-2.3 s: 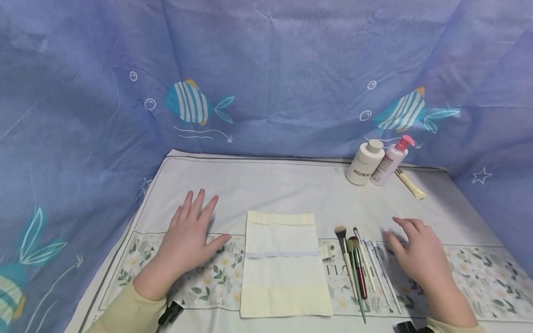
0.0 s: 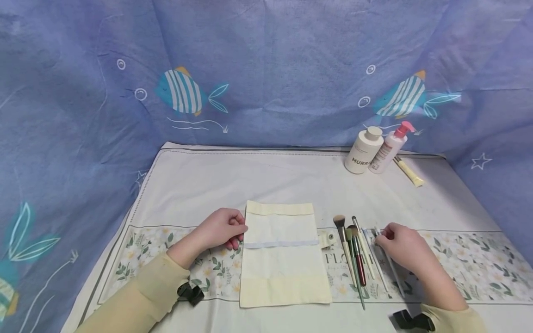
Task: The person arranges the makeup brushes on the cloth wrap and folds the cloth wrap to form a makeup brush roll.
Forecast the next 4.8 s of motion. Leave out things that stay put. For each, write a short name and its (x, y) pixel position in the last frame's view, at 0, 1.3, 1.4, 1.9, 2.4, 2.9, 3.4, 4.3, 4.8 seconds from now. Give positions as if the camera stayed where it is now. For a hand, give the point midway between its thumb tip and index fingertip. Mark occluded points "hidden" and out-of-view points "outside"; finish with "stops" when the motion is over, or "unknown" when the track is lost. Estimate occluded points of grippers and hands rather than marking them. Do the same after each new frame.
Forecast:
pale blue makeup brush with white bristles: (390, 265) (376, 252) (374, 252) (369, 248) (361, 247) (355, 241) (342, 238) (334, 228) (329, 225)
right hand: (385, 241) (374, 231) (372, 230) (368, 227) (362, 224) (357, 220) (345, 215) (337, 205) (331, 202)

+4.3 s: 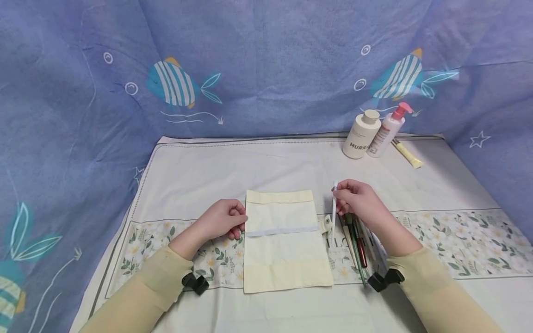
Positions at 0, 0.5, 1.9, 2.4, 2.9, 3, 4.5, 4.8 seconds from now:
pale blue makeup brush with white bristles: (334, 215) (329, 212) (316, 201) (314, 205) (313, 211) (314, 213) (313, 233) (313, 233)
right hand: (336, 192) (330, 189) (319, 179) (315, 184) (313, 190) (313, 190) (311, 213) (312, 216)

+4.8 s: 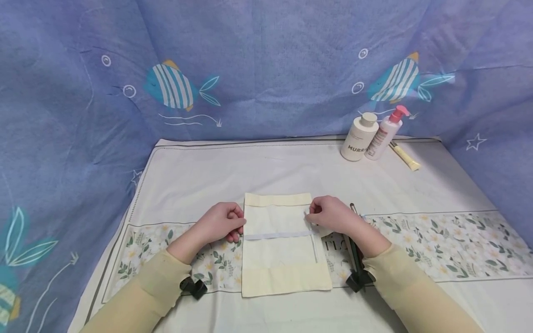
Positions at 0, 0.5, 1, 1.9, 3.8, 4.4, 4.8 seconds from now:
slim pale blue makeup brush: hidden hidden hidden (378, 250) (360, 221) (351, 215) (341, 215)
right hand: (311, 219) (318, 211) (344, 210) (371, 229) (359, 201) (350, 195) (342, 197)

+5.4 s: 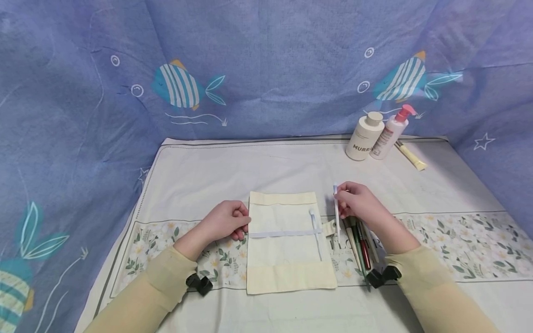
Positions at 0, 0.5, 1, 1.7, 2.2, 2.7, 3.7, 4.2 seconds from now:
slim pale blue makeup brush: (337, 214) (330, 211) (320, 209) (314, 206) (312, 208) (309, 214) (309, 229) (309, 234)
right hand: (337, 196) (332, 195) (325, 193) (321, 190) (314, 193) (310, 199) (308, 215) (310, 219)

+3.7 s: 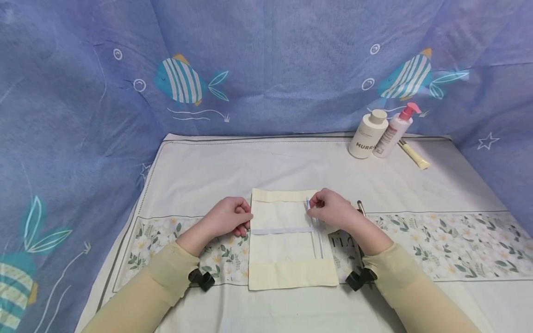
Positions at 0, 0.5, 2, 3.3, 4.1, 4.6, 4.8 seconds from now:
cream makeup brush with small dark tip: (371, 234) (371, 234) (371, 234) (371, 230) (366, 220) (357, 212) (351, 208)
right hand: (311, 213) (312, 216) (367, 219) (368, 223) (363, 207) (354, 198) (350, 196)

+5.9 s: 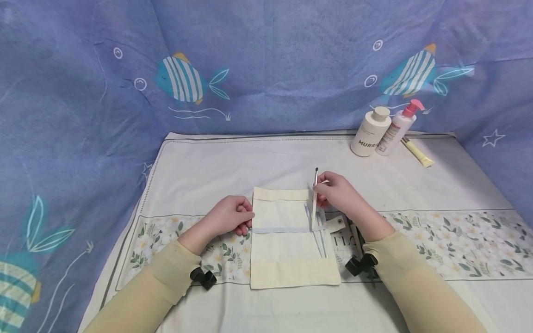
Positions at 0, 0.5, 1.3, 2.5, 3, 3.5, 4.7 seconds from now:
cream makeup brush with small dark tip: (315, 199) (307, 197) (305, 205) (305, 223) (305, 227) (304, 230) (303, 232)
right hand: (316, 188) (309, 188) (306, 191) (308, 206) (306, 211) (304, 213) (363, 213)

